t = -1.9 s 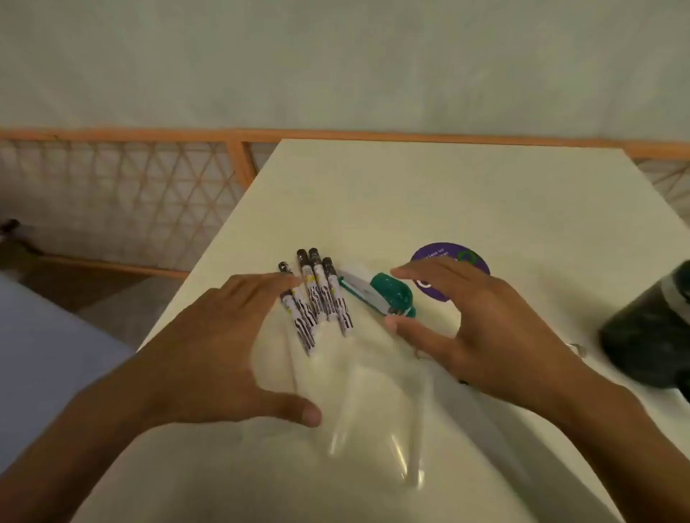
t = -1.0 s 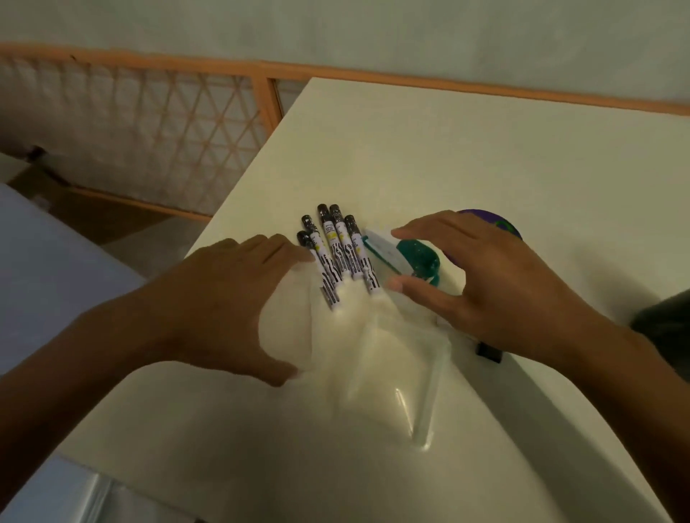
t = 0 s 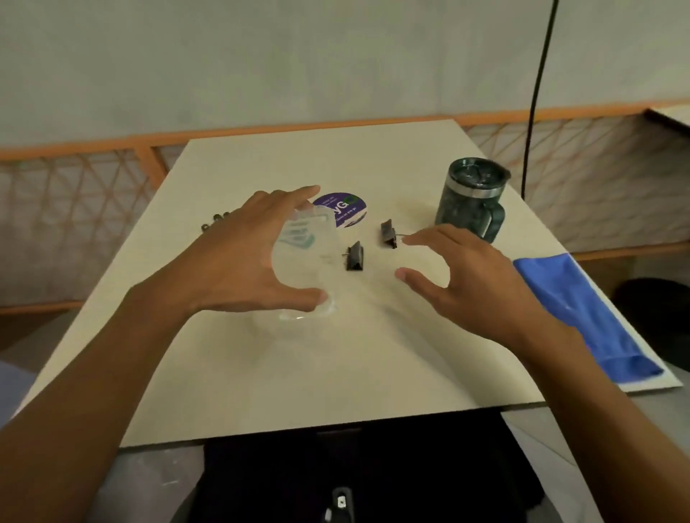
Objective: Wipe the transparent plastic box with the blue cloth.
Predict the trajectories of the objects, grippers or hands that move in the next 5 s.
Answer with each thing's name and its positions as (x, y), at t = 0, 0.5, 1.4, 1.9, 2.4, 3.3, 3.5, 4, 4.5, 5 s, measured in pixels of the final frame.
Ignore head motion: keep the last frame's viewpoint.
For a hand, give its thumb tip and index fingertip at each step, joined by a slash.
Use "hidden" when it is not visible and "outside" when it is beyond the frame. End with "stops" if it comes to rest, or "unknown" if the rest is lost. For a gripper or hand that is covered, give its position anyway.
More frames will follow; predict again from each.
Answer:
transparent plastic box with white latches: (305, 262) (373, 257) (326, 219) (293, 190) (297, 167) (272, 104) (269, 103) (268, 99) (266, 99) (283, 90)
blue cloth: (584, 313) (539, 282) (385, 194) (312, 185) (317, 149) (274, 40) (262, 36) (265, 23) (280, 25) outside
left hand: (328, 303)/(321, 188) (391, 300)/(393, 193) (334, 242)/(325, 172) (299, 225)/(266, 148) (299, 190)/(274, 122) (272, 138)/(250, 51) (268, 137)/(250, 54) (267, 130)/(246, 46) (270, 131)/(241, 41) (289, 121)/(262, 26)
right hand: (401, 270)/(407, 239) (511, 282)/(518, 262) (406, 158)/(404, 155) (313, 160)/(298, 144) (323, 131)/(301, 114) (319, 75)/(288, 53) (312, 72)/(283, 53) (306, 78)/(283, 52) (308, 88)/(284, 75) (324, 61)/(295, 41)

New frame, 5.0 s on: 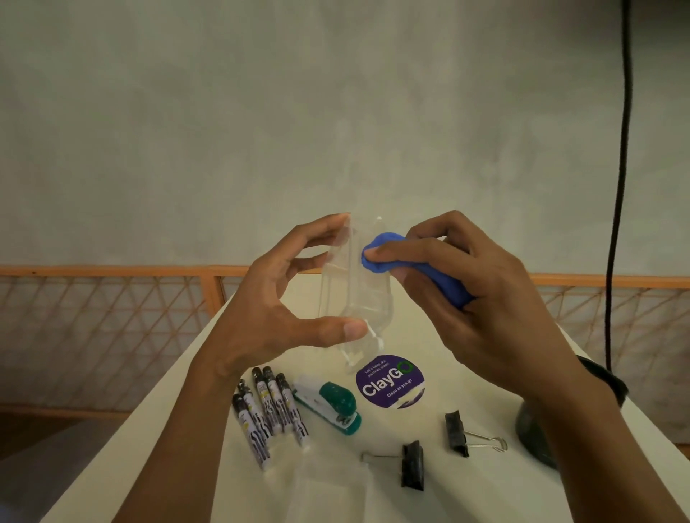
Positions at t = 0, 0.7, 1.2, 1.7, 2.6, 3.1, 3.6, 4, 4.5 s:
transparent plastic box with white latches: (356, 288) (359, 294) (341, 286) (354, 294) (348, 278) (354, 284) (363, 273) (333, 259) (329, 252)
blue cloth: (426, 274) (427, 276) (422, 285) (415, 277) (419, 283) (420, 287) (430, 279) (394, 277) (395, 272)
left hand: (358, 322)/(342, 225) (362, 351)/(344, 235) (346, 340)/(330, 230) (359, 361)/(345, 232) (338, 262)/(338, 239) (360, 276)/(358, 254) (352, 273)/(347, 256) (344, 260)/(308, 230) (331, 250)/(302, 224)
right hand: (406, 271)/(378, 251) (403, 270)/(381, 241) (399, 278)/(383, 256) (386, 269)/(381, 242) (386, 278)/(377, 221) (378, 286)/(378, 228) (397, 266)/(392, 223) (381, 290)/(365, 251) (377, 290)/(360, 249)

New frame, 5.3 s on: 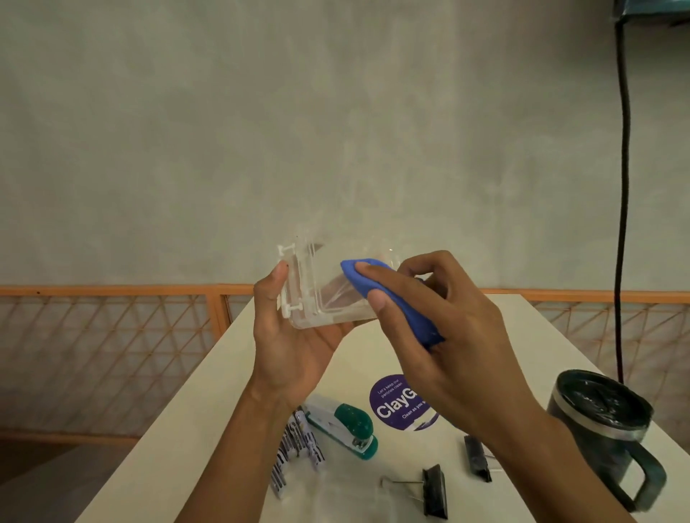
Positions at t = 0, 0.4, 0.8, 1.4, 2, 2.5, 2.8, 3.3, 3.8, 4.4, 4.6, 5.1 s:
transparent plastic box with white latches: (336, 283) (340, 286) (336, 289) (337, 290) (319, 277) (328, 284) (331, 297) (338, 304) (353, 326) (361, 328) (352, 300) (354, 300)
blue cloth: (401, 304) (407, 309) (421, 308) (424, 312) (407, 332) (425, 324) (410, 327) (432, 318) (445, 318) (444, 330) (448, 322) (407, 335)
left hand: (305, 256)/(333, 242) (314, 253)/(347, 245) (301, 259)/(338, 244) (305, 258)/(347, 247) (275, 251)/(307, 236) (288, 254)/(328, 237) (301, 256)/(341, 239) (309, 270)/(343, 247) (334, 340)/(332, 253) (365, 343)/(336, 269) (344, 294)/(337, 258) (349, 271)/(332, 255)
right hand: (381, 301)/(371, 260) (382, 302)/(377, 262) (404, 296)/(401, 268) (403, 296)/(402, 269) (380, 324)/(378, 298) (400, 308)/(400, 284) (381, 314)/(385, 282) (409, 296)/(406, 269) (423, 288)/(412, 270) (411, 303)/(390, 293) (433, 290)/(414, 275) (385, 330)/(379, 309)

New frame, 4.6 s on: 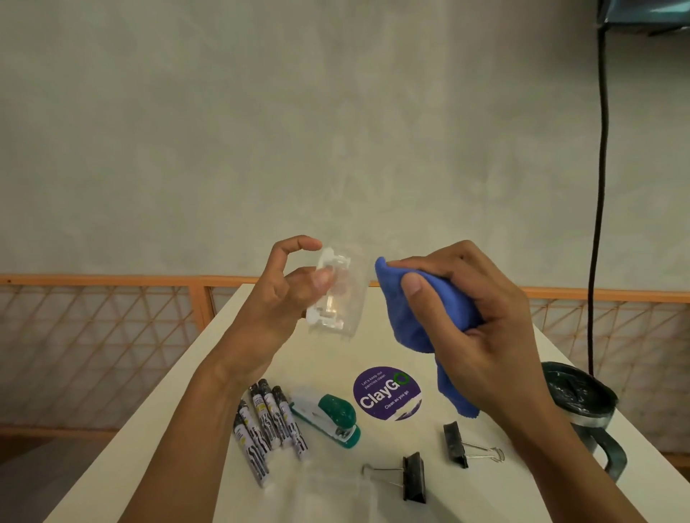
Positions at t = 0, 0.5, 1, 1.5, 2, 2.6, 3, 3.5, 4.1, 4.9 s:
transparent plastic box with white latches: (339, 291) (341, 291) (353, 300) (372, 304) (359, 291) (352, 275) (360, 282) (353, 280) (336, 259) (338, 269)
blue cloth: (431, 313) (391, 325) (414, 302) (439, 294) (414, 291) (395, 310) (414, 304) (398, 306) (391, 316) (403, 321)
left hand: (331, 285)/(324, 250) (336, 262)/(319, 246) (327, 253)/(359, 275) (367, 308)/(362, 292) (347, 287)/(343, 285) (337, 276)/(334, 271) (351, 273)/(344, 286) (341, 267)/(334, 288) (329, 249)/(315, 274) (334, 246)/(338, 292)
right hand: (417, 282)/(399, 267) (370, 321)/(364, 300) (391, 307)/(393, 259) (422, 283)/(416, 249) (399, 295)/(398, 262) (376, 314)/(361, 290) (400, 307)/(382, 290) (382, 315)/(360, 299) (373, 313)/(362, 287) (365, 314)/(377, 303)

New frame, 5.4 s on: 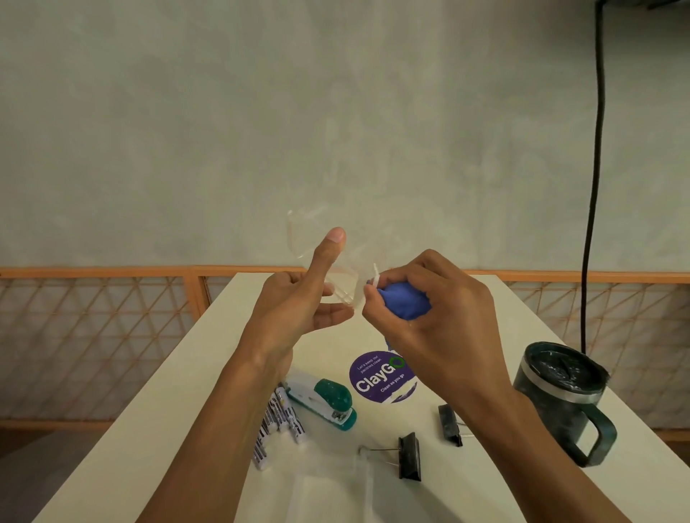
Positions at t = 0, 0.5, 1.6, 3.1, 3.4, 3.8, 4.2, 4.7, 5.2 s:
transparent plastic box with white latches: (335, 256) (368, 268) (362, 284) (331, 272) (340, 271) (354, 265) (357, 267) (363, 259) (383, 276)
blue cloth: (403, 301) (432, 308) (422, 288) (412, 285) (446, 278) (441, 294) (442, 286) (472, 262) (417, 269)
left hand: (338, 232)/(340, 282) (345, 329)/(329, 230) (353, 329)/(347, 247) (334, 316)/(329, 232) (337, 314)/(333, 226) (360, 318)/(333, 222) (358, 315)/(338, 228) (365, 309)/(338, 218) (388, 308)/(364, 230)
right hand: (367, 291)/(380, 291) (396, 273)/(404, 286) (396, 287)/(388, 262) (391, 281)/(382, 271) (414, 250)/(428, 231) (406, 264)/(419, 255) (413, 263)/(429, 247) (455, 206)/(460, 198) (396, 260)/(408, 248)

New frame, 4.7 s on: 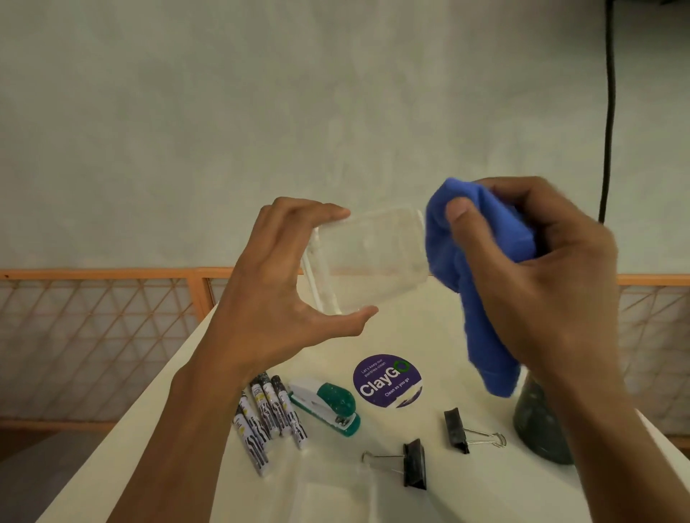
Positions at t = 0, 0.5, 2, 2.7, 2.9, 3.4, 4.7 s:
transparent plastic box with white latches: (367, 261) (387, 279) (367, 270) (370, 267) (377, 276) (377, 277) (376, 297)
blue cloth: (480, 264) (422, 271) (402, 274) (401, 291) (414, 284) (405, 288) (404, 271)
left hand: (369, 313)/(341, 219) (393, 312)/(368, 231) (366, 312)/(343, 222) (380, 308)/(350, 222) (387, 316)/(366, 227) (381, 314)/(368, 226) (393, 353)/(391, 245)
right hand: (463, 206)/(468, 198) (400, 262)/(413, 250) (427, 307)/(383, 276) (388, 284)/(378, 273) (403, 277)/(398, 263) (394, 282)/(394, 271) (400, 320)/(397, 274)

